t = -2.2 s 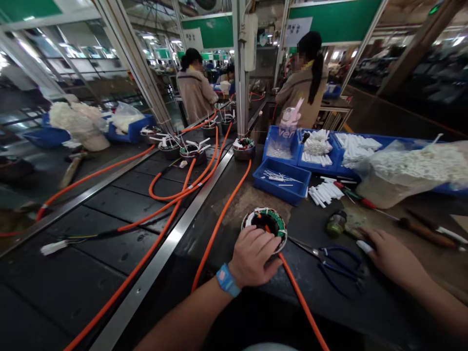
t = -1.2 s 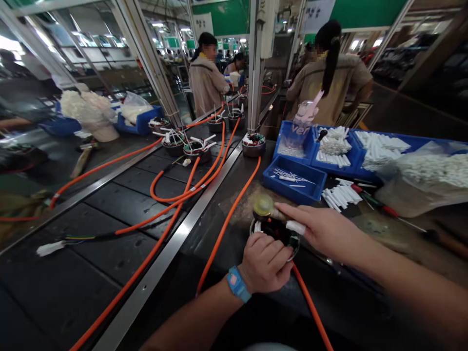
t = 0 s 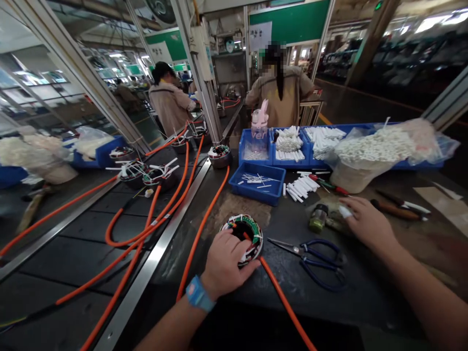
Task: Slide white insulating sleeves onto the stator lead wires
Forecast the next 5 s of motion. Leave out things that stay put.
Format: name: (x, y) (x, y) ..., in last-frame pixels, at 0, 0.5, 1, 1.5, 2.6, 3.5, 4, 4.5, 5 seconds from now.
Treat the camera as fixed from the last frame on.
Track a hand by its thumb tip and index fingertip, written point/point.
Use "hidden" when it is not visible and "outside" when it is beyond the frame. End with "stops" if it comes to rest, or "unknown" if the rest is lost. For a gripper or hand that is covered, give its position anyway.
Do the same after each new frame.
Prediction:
red and green marker: (330, 186) (323, 183) (303, 270) (290, 286) hidden (276, 192) (241, 151) (225, 144) (223, 143)
red marker cap: (314, 177) (314, 174) (267, 289) (256, 314) (235, 297) (178, 201) (205, 194) (210, 196) (210, 197)
left hand: (259, 261)/(252, 246) (249, 255)/(251, 252) (280, 325)/(269, 285) (257, 348)/(261, 346) (219, 295)/(222, 346) (172, 199)/(187, 210) (203, 192)/(213, 200) (206, 193)/(216, 201) (208, 193)/(217, 201)
right hand: (345, 211)/(338, 201) (318, 188)/(317, 185) (291, 282)/(283, 275) (274, 293)/(269, 291) unknown

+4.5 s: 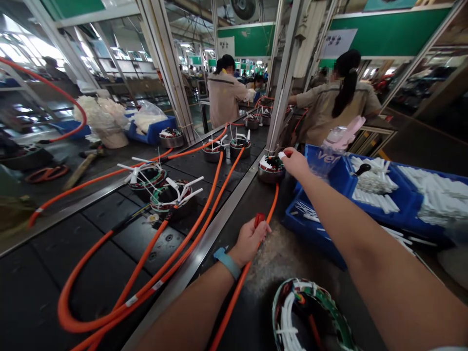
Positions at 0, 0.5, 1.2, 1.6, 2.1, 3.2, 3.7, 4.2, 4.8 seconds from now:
wired stator with orange cable: (311, 322) (311, 322) (311, 322) (311, 322) (311, 322) (315, 335) (279, 261) (261, 189) (263, 187)
red and green marker: (285, 156) (284, 155) (297, 202) (291, 223) (421, 289) (421, 302) (419, 299) (417, 298) (415, 296)
red marker cap: (260, 220) (259, 221) (263, 223) (268, 235) (367, 281) (386, 292) (386, 291) (385, 289) (384, 286)
left hand: (266, 222)/(269, 232) (267, 222)/(270, 232) (271, 227)/(272, 226) (274, 239)/(271, 233) (275, 241)/(277, 226) outside (255, 219)/(263, 240) (263, 179)/(258, 188) (296, 222)/(294, 218)
right hand: (282, 156)/(282, 154) (282, 154)/(283, 153) (295, 199)/(295, 202) (288, 216)/(290, 221) (436, 295)/(407, 273) (449, 320)/(421, 293) (448, 320)/(420, 293) unknown

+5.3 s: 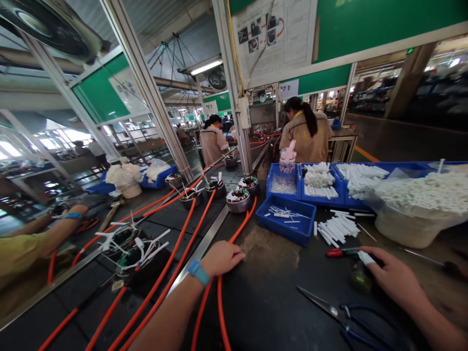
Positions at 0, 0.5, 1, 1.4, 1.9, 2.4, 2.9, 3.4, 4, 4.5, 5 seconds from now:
left hand: (246, 259)/(240, 263) (281, 267)/(281, 267) (279, 264)/(281, 266) stops

